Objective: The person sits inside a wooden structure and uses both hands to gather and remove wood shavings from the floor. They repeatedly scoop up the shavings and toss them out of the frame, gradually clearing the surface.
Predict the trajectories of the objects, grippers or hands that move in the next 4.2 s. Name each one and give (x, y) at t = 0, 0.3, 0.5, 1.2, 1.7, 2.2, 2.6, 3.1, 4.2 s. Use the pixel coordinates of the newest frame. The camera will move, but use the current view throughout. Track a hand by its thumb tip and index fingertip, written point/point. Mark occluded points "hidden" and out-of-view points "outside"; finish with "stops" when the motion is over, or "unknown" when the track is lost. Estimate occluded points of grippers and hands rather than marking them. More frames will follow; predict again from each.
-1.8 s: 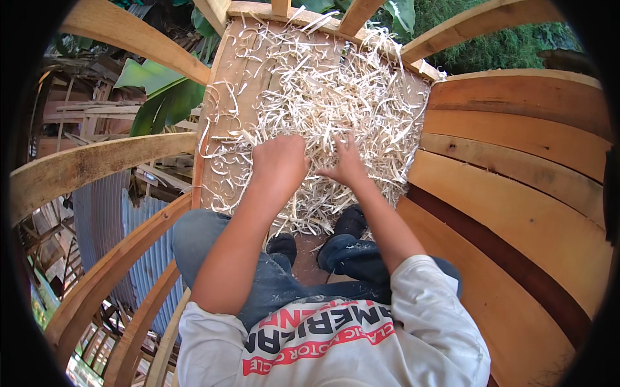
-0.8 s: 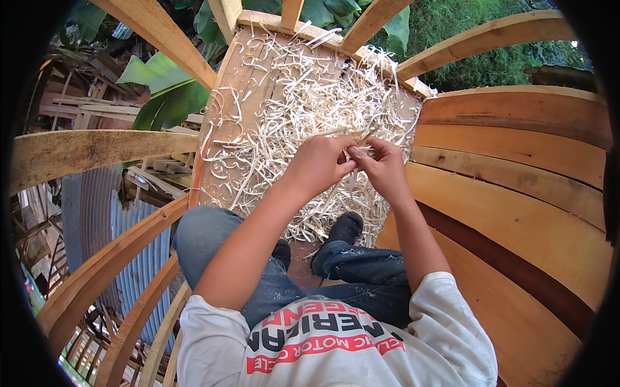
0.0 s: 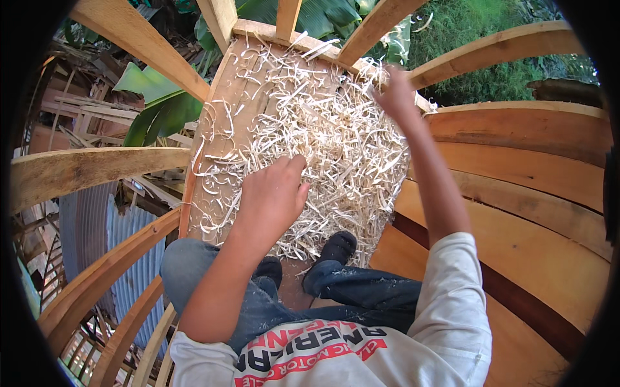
pile of pale wood shavings: (329, 155) (328, 141) (323, 143) (321, 145) (321, 145) (319, 138) (313, 155) (317, 161) (313, 166)
handful of wood shavings: hidden hidden (341, 185) (414, 163) (428, 23) hidden hidden hidden hidden
left hand: (305, 187)/(301, 169) (297, 192)/(291, 172) (297, 190)/(291, 169) (357, 198)/(344, 193) (311, 216)/(304, 191) (273, 186)/(268, 169) (272, 185)/(273, 169) (275, 187)/(273, 170) (304, 218)/(311, 198)
right hand: (367, 93)/(385, 66) (328, 191)/(339, 172) (330, 199)/(334, 189) (398, 164)/(393, 160) (401, 58)/(424, 43) (294, 174)/(307, 153) (332, 200)/(336, 196) (340, 184)/(346, 152) (379, 163)/(381, 159)

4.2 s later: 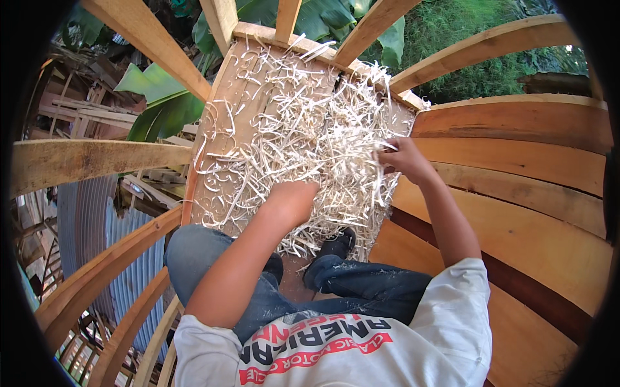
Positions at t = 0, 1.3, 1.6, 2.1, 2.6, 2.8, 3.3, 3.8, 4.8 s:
handful of wood shavings: (363, 150) (358, 168) (356, 158) (365, 147) hidden hidden hidden hidden hidden
handful of wood shavings: hidden hidden hidden hidden hidden hidden (346, 165) (451, 135) hidden
left hand: (304, 210)/(311, 192) (302, 197)/(306, 173) (342, 167)/(342, 131) (303, 202)/(300, 186) (304, 213)/(301, 190) (300, 214)/(297, 195) (322, 183)/(323, 156) (317, 174)/(311, 173) (330, 160)/(323, 166)
right hand: (375, 157)/(376, 154) (362, 173)/(368, 166) (365, 157)/(364, 151) (370, 140)/(369, 137) (368, 100)/(384, 83) (326, 176)/(344, 147) (349, 172)/(354, 157) (452, 149)/(458, 140) (319, 201)/(313, 198)

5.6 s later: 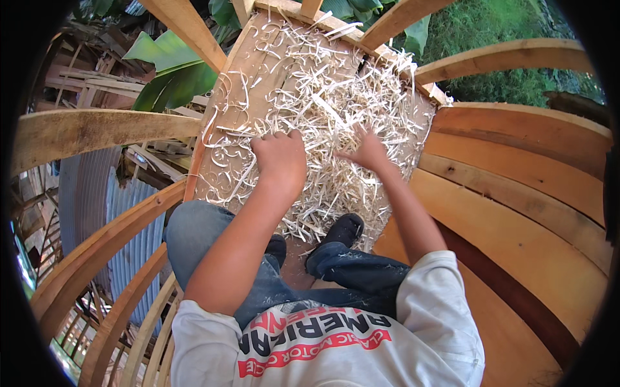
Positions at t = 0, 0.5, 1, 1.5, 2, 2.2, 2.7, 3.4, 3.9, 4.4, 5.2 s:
pile of pale wood shavings: (334, 126) (334, 126) (334, 126) (334, 126) (334, 126) (337, 120) (334, 135) (334, 135) (340, 118) (338, 122) (343, 143)
handful of wood shavings: hidden (336, 165) (449, 142) (414, 70) (433, 36) hidden hidden hidden hidden hidden hidden
handful of wood shavings: hidden hidden hidden hidden hidden hidden (354, 156) (454, 114) hidden hidden hidden
left hand: (292, 155)/(289, 142) (312, 160)/(321, 137) (333, 165)/(332, 158) (300, 169)/(310, 142) (304, 185)/(310, 164) (302, 182)/(309, 160) (296, 160)/(302, 143) (294, 164)/(299, 142) (278, 220)/(283, 181) (256, 207)/(255, 164) (291, 176)/(272, 157)
right hand: (340, 150)/(360, 120) (332, 180)/(339, 163) (425, 157)/(431, 150) (415, 75)/(427, 73) (344, 141)/(353, 113) (325, 170)/(333, 140) (362, 163)/(363, 159) (457, 123)/(470, 109) (336, 105)/(347, 87) (366, 134)/(371, 120) (366, 162)/(378, 135)

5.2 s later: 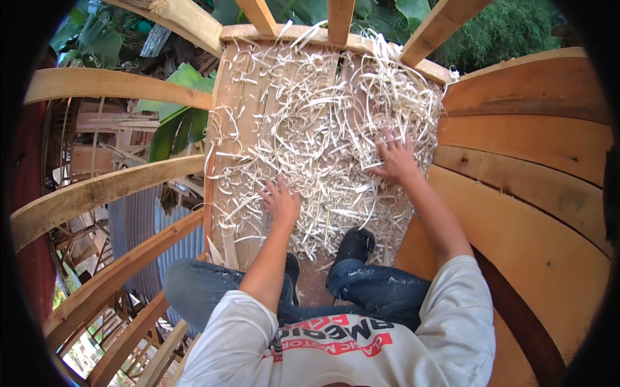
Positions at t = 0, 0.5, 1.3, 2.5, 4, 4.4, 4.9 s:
pile of pale wood shavings: (329, 155) (336, 136) (331, 144) (341, 140) (347, 143) stops
flat pale wood strips: hidden hidden (266, 149) (192, 198) (208, 187) (219, 187) (219, 184)
handful of wood shavings: hidden hidden hidden hidden hidden (384, 52) (366, 76)
left hand: (297, 194)/(276, 178) (297, 149)/(286, 128) (269, 158)/(266, 154) (185, 211)/(183, 206) (198, 203)/(189, 180) (205, 206)/(196, 183) (207, 200)/(200, 177)
right hand: (370, 168)/(378, 136) (367, 170)/(374, 139) (367, 169)/(374, 139) (365, 165)/(366, 149) (379, 44)/(383, 21) (365, 73)/(381, 50) (372, 89)/(376, 86)

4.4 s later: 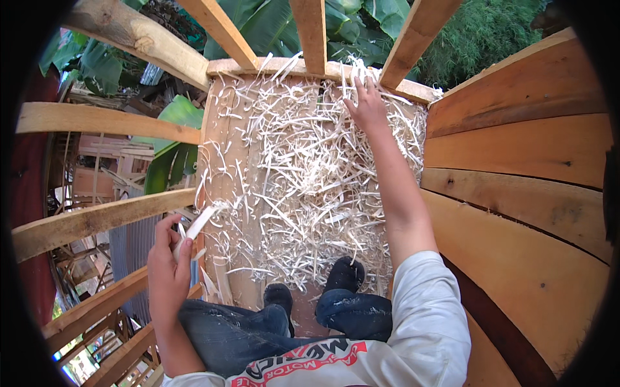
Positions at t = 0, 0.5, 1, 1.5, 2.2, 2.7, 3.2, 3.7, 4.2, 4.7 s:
pile of pale wood shavings: (320, 174) (320, 174) (320, 174) (320, 174) (320, 174) (305, 175) (273, 183) stops
handful of wood shavings: (360, 77) (345, 104) (353, 68) (343, 129) (344, 40) hidden hidden hidden hidden hidden
handful of wood shavings: hidden hidden hidden hidden hidden (332, 171) (323, 112) (336, 127) hidden hidden
left hand: (185, 242)/(177, 220) (187, 236)/(180, 214) (184, 238)/(178, 217) (182, 239)/(176, 219) (183, 242)/(176, 222) (182, 242)/(176, 221) (184, 240)/(171, 215) (185, 240)/(173, 214) (198, 241)/(186, 212) (218, 254)/(202, 214)
right hand: (343, 101)/(357, 76) (351, 117)/(356, 113) (358, 84)/(365, 64) (348, 141)/(357, 136) (359, 73)/(352, 38) (343, 173)/(341, 168) (344, 89)/(349, 79) (349, 105)/(358, 98) (275, 193)/(267, 136) (304, 153)/(318, 159)

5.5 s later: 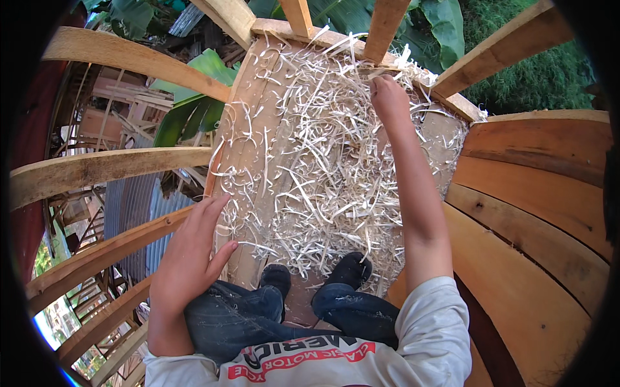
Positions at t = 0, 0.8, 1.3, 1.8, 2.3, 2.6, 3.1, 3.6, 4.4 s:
pile of pale wood shavings: (339, 169) (339, 169) (339, 169) (339, 169) (339, 169) (331, 168) (327, 171) (325, 176) (328, 168)
handful of wood shavings: hidden hidden (377, 93) (389, 116) hidden hidden hidden hidden hidden
left hand: (230, 245)/(221, 197) (230, 239)/(224, 192) (232, 237)/(228, 190) (228, 244)/(223, 198) (227, 244)/(223, 200) (227, 246)/(222, 202) (224, 251)/(220, 208) stops
right hand: (371, 85)/(375, 81) (413, 68)/(414, 45) (371, 120)/(374, 106) (403, 108)/(412, 115) (363, 115)/(374, 92) (363, 157)/(360, 149) (366, 133)/(375, 102) (401, 119)/(403, 107) (383, 142)/(390, 126)

